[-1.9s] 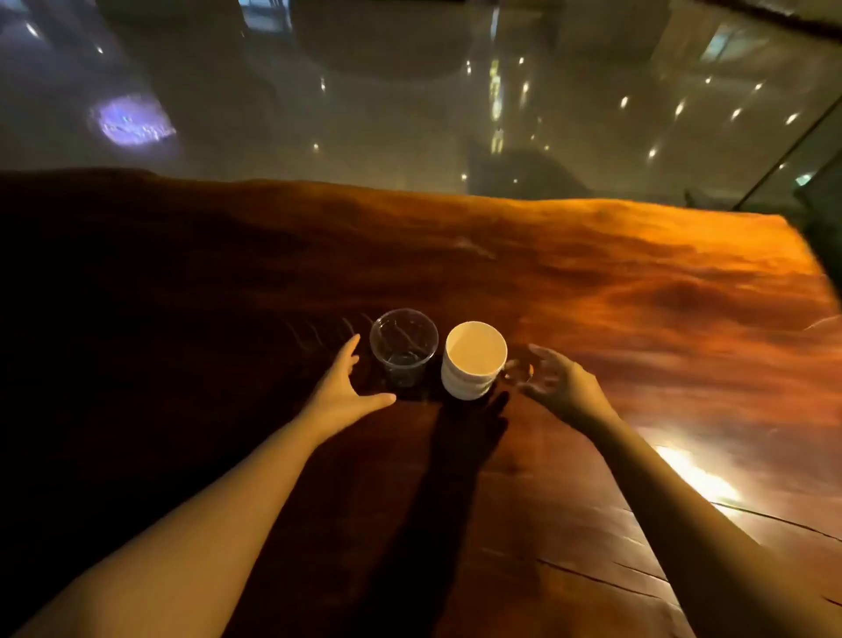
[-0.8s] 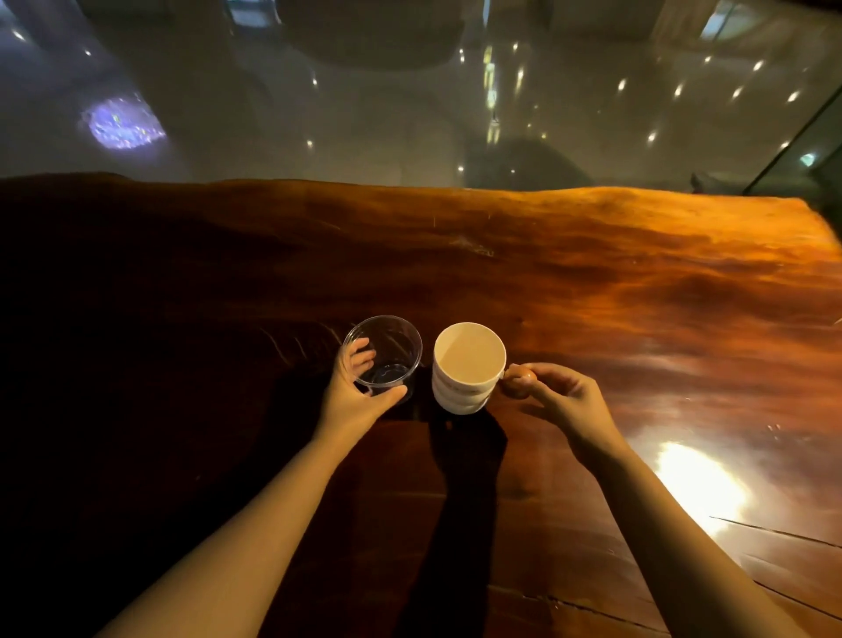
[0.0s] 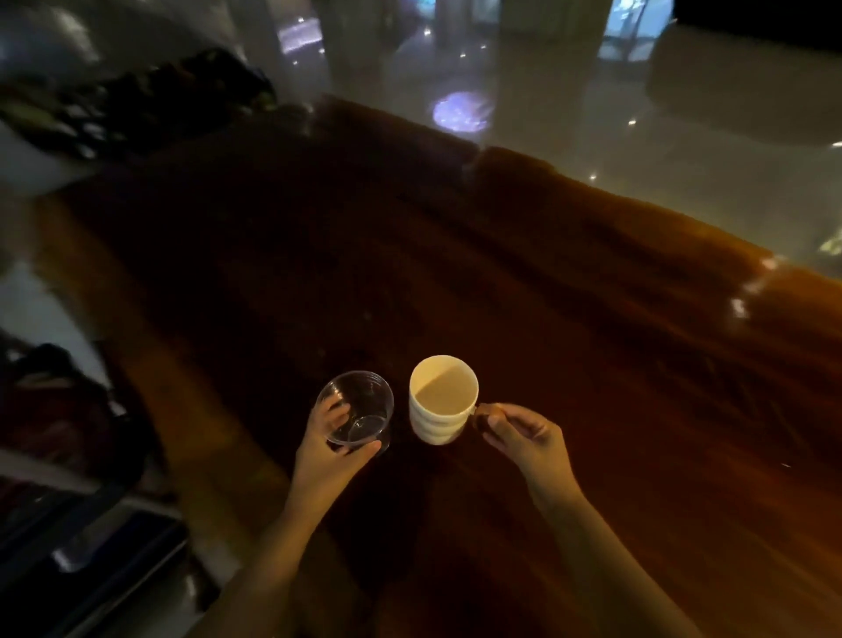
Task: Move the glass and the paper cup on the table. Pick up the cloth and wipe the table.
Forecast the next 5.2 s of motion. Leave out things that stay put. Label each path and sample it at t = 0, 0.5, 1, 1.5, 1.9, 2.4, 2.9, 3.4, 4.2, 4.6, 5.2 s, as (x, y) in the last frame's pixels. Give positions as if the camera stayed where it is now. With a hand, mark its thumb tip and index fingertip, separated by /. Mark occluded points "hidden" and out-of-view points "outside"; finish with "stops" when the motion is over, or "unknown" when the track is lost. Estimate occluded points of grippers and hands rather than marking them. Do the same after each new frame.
clear glass cup: (357, 410) (287, 435) (298, 437) (312, 423) stops
white cup with brown handle: (442, 397) (346, 398) (353, 407) stops
purple cloth: hidden hidden hidden outside outside outside outside (45, 352) (802, 629) (819, 574) (804, 587)
left hand: (379, 448)/(340, 390) (296, 460)/(265, 411) (301, 466)/(271, 410) (258, 501)/(217, 442) outside outside outside outside outside (818, 611)/outside (751, 506)/(781, 470)
right hand: (491, 418)/(482, 408) (379, 410)/(371, 401) (385, 421)/(380, 410) (360, 437)/(361, 415) (22, 522)/(6, 498) outside outside outside outside outside (807, 591)/(816, 538)

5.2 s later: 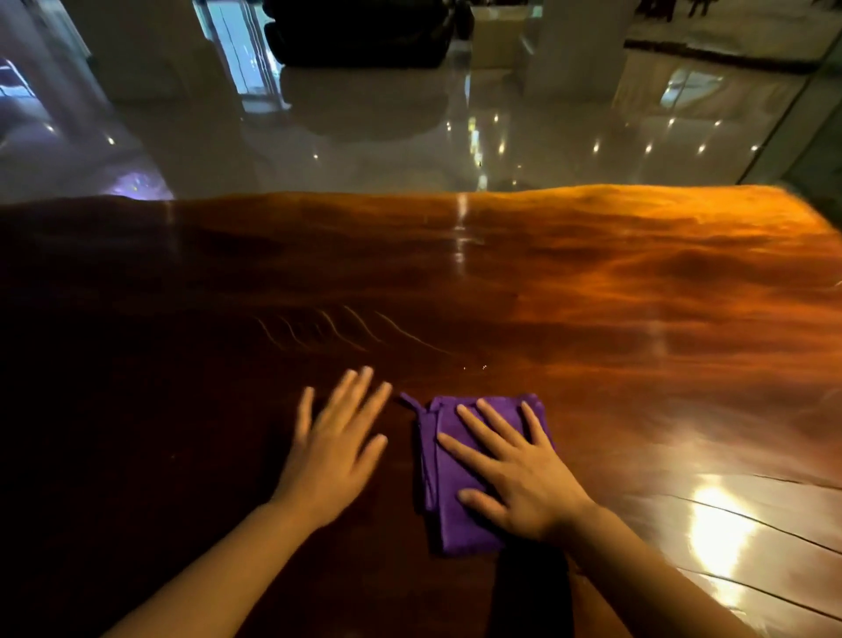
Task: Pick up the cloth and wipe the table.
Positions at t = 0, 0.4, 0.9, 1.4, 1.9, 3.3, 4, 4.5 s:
purple cloth: (480, 467) (500, 470) (490, 302) (474, 284) (397, 402) (341, 574) hidden hidden
left hand: (381, 435)/(384, 380) (302, 379)/(286, 340) (302, 377)/(288, 349) (303, 378)/(289, 351) (300, 378)/(282, 339) outside/(291, 575) unknown
right hand: (456, 483)/(440, 423) (455, 499)/(453, 424) (450, 303)/(471, 275) (426, 287)/(450, 261) (341, 428)/(348, 370) outside/(344, 623) unknown

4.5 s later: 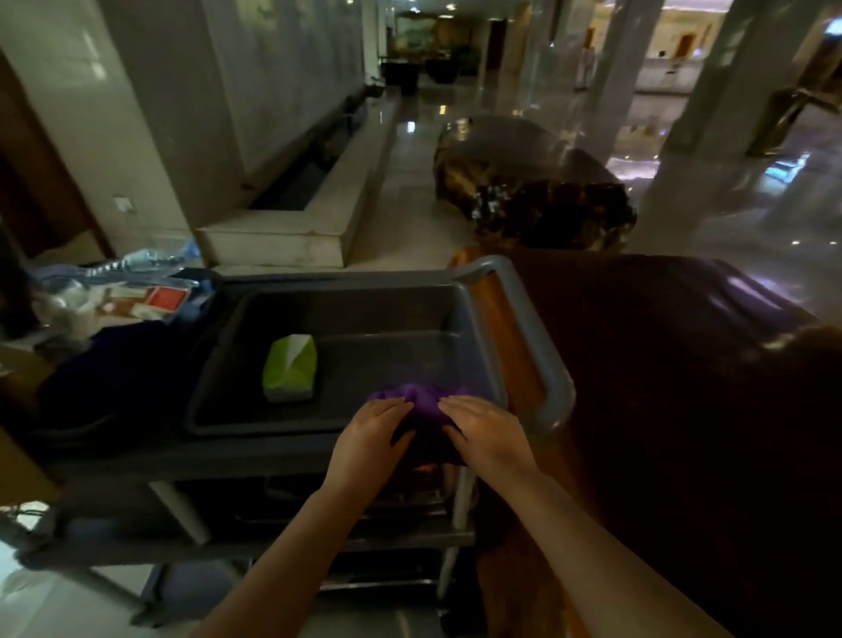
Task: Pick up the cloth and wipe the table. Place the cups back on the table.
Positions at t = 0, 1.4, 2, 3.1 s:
left hand: (409, 433)/(411, 400) outside/(753, 622) outside outside
right hand: (446, 429)/(439, 402) outside outside unknown

